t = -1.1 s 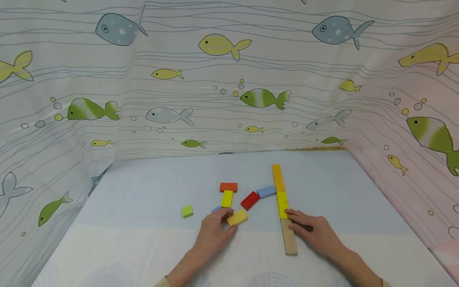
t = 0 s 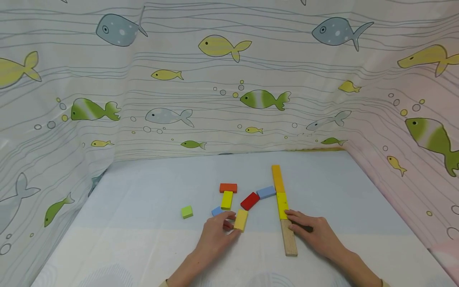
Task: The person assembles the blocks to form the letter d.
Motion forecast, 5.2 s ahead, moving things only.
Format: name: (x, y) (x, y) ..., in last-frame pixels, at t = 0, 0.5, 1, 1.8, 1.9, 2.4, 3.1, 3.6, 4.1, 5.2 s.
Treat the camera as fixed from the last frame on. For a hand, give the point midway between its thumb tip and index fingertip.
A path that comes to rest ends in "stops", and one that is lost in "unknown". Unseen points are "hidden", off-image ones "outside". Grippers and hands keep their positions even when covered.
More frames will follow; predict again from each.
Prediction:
left hand: (235, 225) (235, 226) (235, 225) (236, 225) (236, 225) (235, 225) (234, 224) (231, 217) (222, 197) (220, 187)

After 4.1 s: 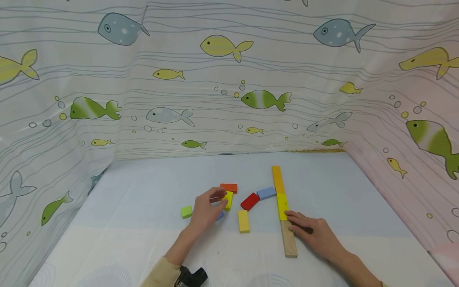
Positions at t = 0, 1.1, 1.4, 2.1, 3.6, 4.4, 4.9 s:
orange-red rectangular block: (229, 188) (229, 188) (228, 188) (223, 187) (245, 229) (250, 249) (250, 248)
left hand: (222, 197) (220, 187) (220, 187) (215, 186) (236, 226) (243, 245) (242, 243)

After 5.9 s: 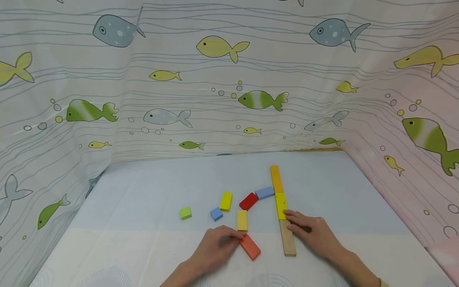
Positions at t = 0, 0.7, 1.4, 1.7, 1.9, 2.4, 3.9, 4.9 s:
left hand: (238, 241) (240, 241) (238, 239) (237, 237) (237, 237) (231, 230) (223, 202) (224, 203)

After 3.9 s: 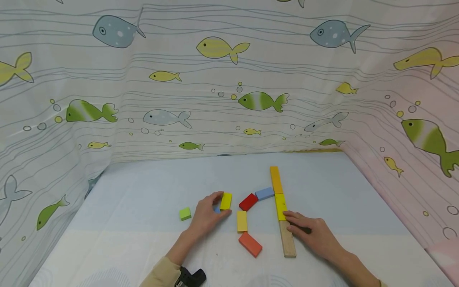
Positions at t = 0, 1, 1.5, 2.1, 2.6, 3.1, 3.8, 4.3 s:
bright yellow rectangular block: (226, 202) (228, 200) (229, 202) (234, 210) (250, 225) (263, 238) (273, 253) (273, 258)
left hand: (223, 203) (223, 203) (222, 205) (227, 213) (243, 229) (255, 241) (265, 255) (266, 260)

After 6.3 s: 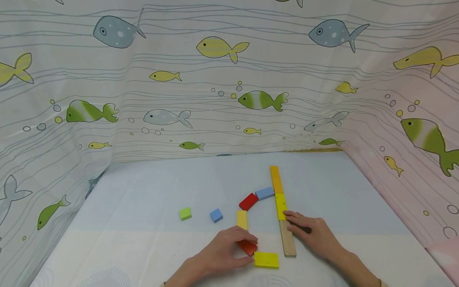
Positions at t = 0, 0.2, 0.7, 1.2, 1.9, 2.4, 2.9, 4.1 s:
small green block: (185, 214) (185, 214) (185, 214) (185, 214) (186, 213) (186, 212) (191, 213) (224, 225)
left hand: (252, 252) (245, 247) (216, 229) (187, 214) (181, 213) (181, 213) (186, 213) (220, 228)

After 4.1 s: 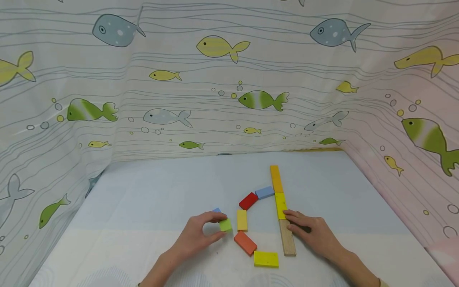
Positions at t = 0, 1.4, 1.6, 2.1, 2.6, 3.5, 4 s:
small green block: (225, 226) (277, 253) (283, 258) (285, 260) (284, 262) stops
left hand: (222, 228) (276, 255) (281, 259) (284, 263) (282, 263) (282, 265) (279, 264)

